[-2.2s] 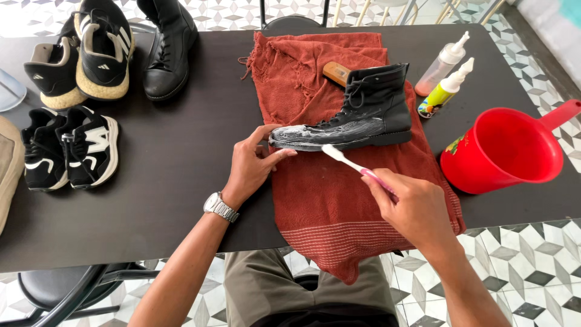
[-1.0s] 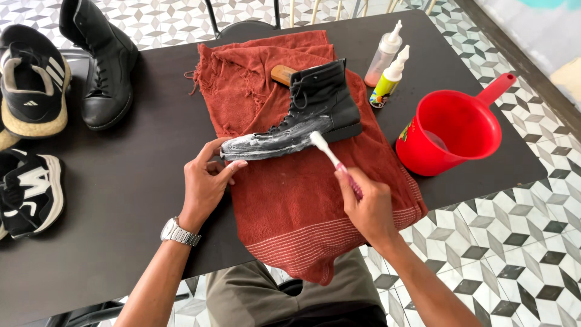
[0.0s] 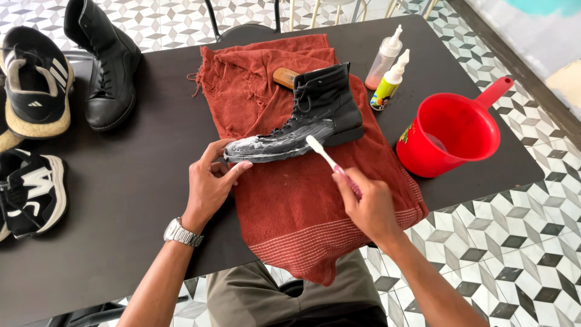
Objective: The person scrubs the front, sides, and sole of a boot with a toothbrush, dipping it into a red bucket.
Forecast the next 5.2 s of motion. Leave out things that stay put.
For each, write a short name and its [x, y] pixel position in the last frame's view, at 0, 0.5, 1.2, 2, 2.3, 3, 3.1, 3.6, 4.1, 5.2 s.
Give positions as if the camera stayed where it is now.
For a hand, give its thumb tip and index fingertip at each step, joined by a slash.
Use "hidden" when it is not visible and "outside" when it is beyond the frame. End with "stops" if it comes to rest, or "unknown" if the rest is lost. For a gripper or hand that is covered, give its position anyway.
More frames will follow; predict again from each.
pink and white toothbrush: [333, 165] [343, 165] [356, 158] [351, 155] [335, 158] [324, 170] [338, 155] [313, 173] [325, 165] [357, 156]
right hand: [334, 176]/[336, 187] [342, 177]/[346, 185] [354, 171]/[355, 178] [348, 167]/[349, 177] [337, 168]/[335, 182] [321, 179]/[326, 192] [338, 166]/[342, 177] [313, 183]/[317, 196] [326, 176]/[331, 185] [357, 164]/[360, 175]

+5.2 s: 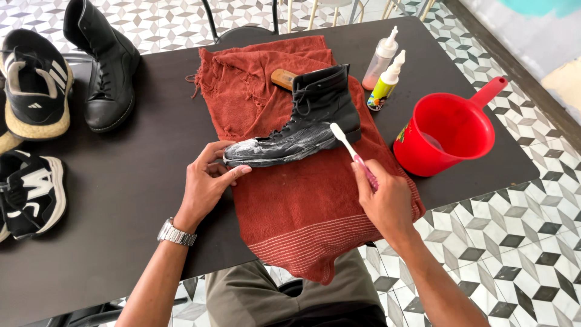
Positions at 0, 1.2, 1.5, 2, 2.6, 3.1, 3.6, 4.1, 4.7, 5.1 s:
pink and white toothbrush: [354, 155] [321, 186] [302, 188] [281, 201] [263, 169] [253, 165] [277, 163] [289, 173] [282, 198] [288, 200]
soapy black leather boot: [305, 124] [311, 151] [309, 151] [307, 151] [306, 147] [306, 143] [304, 149] stops
left hand: [249, 169]/[234, 143] [255, 195]/[237, 146] [229, 157]/[233, 149] [222, 151]/[231, 160] [212, 151]/[228, 168] stops
right hand: [355, 163]/[358, 174] [324, 199]/[329, 200] [306, 200]/[312, 202] [288, 211]/[293, 215] [262, 177]/[281, 188] [252, 170]/[270, 182] [280, 175]/[296, 185] [291, 185]/[306, 196] [286, 208]/[300, 214] [294, 207]/[306, 212]

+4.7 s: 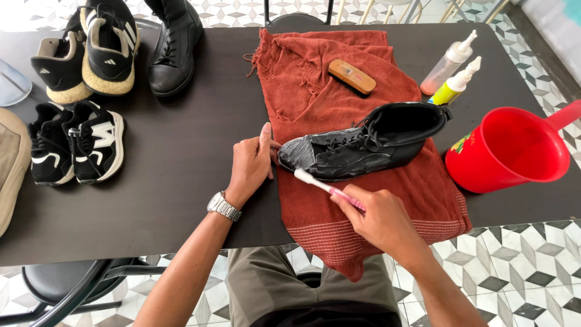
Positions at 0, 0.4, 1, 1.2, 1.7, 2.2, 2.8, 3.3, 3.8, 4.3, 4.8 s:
pink and white toothbrush: [330, 189] [337, 191] [401, 196] [486, 197] [557, 165] [546, 201] [554, 168] [566, 169] [574, 169] [412, 165] [409, 161]
soapy black leather boot: [365, 144] [364, 145] [373, 151] [373, 151] [373, 151] [373, 151] [373, 151] [373, 151] [379, 145] [379, 138] [374, 140]
red plastic bucket with handle: [507, 150] [507, 150] [507, 150] [507, 150] [507, 150] [510, 181] [524, 161] [519, 159] stops
left hand: [268, 128]/[281, 150] [268, 128]/[281, 149] [274, 129]/[269, 148] [325, 155]/[308, 180] [526, 154]/[471, 136] [494, 184]/[486, 150] [523, 161]/[517, 160] [456, 156]/[449, 131] [395, 119]/[358, 130] [403, 109]/[383, 134] [399, 113]/[382, 135]
right hand: [334, 199]/[345, 208] [342, 200]/[352, 207] [405, 210]/[409, 212] [489, 212]/[484, 213] [560, 174]/[558, 173] [557, 210]/[556, 223] [563, 179]/[557, 189] [576, 185]/outside [577, 188]/outside [410, 179]/[410, 170] [409, 174]/[407, 166]

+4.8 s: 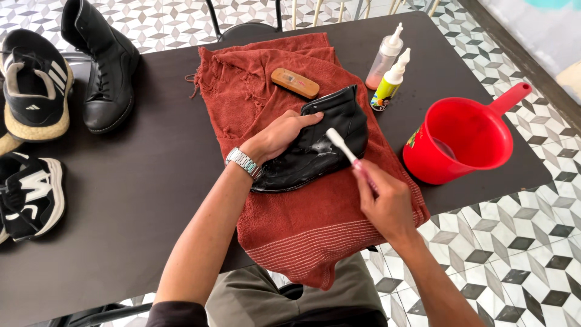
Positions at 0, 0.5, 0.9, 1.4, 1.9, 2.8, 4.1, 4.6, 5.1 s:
pink and white toothbrush: [353, 160] [344, 166] [313, 188] [305, 188] [312, 192] [318, 189] [328, 196] [338, 188] [349, 189]
left hand: [333, 115]/[322, 138] [334, 113]/[328, 133] [334, 116]/[331, 134] [333, 117]/[330, 135] [331, 111]/[327, 132] stops
right hand: [355, 173]/[352, 165] [344, 180]/[345, 171] [318, 201]/[317, 192] [311, 201]/[308, 195] [317, 207]/[314, 196] [322, 201]/[320, 192] [333, 206]/[329, 197] [341, 199]/[340, 190] [352, 200]/[351, 192]

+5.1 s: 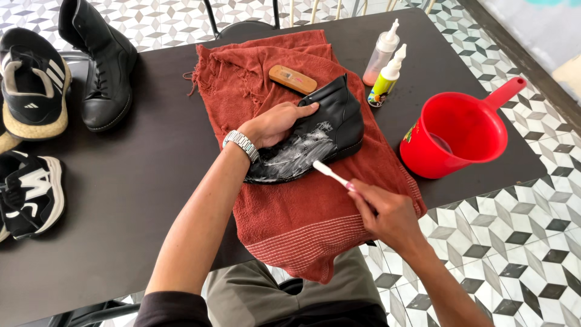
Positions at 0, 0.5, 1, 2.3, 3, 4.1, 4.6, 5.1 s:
pink and white toothbrush: [345, 183] [342, 173] [336, 164] [353, 142] [348, 138] [341, 141] [346, 136] [356, 149]
left hand: [327, 101]/[323, 123] [332, 109]/[321, 136] [312, 115]/[308, 142] [316, 110]/[311, 139] [308, 109]/[314, 128] [316, 116]/[319, 131] [311, 117]/[316, 134] [306, 118]/[313, 136]
right hand: [349, 193]/[347, 186] [344, 185]/[344, 178] [338, 176]/[340, 181] [356, 155]/[357, 163] [351, 148]/[355, 159] [344, 154]/[351, 164] [347, 147]/[356, 159] [357, 161]/[361, 169]

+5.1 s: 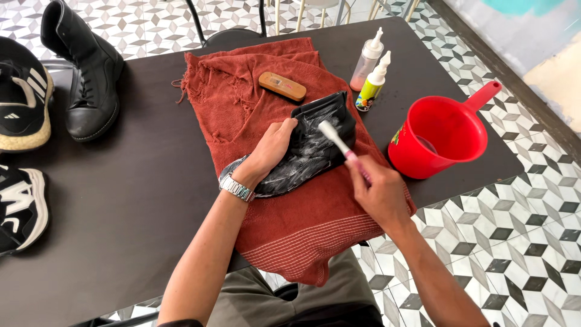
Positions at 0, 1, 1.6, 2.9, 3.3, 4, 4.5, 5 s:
pink and white toothbrush: [347, 152] [347, 151] [359, 159] [345, 161] [320, 175] [326, 179] [352, 164] [348, 164]
right hand: [349, 163]/[352, 171] [348, 161]/[354, 171] [360, 173]/[363, 179] [347, 172]/[352, 182] [332, 182]/[337, 186] [333, 193]/[338, 198] [357, 178]/[362, 186] [354, 178]/[360, 184]

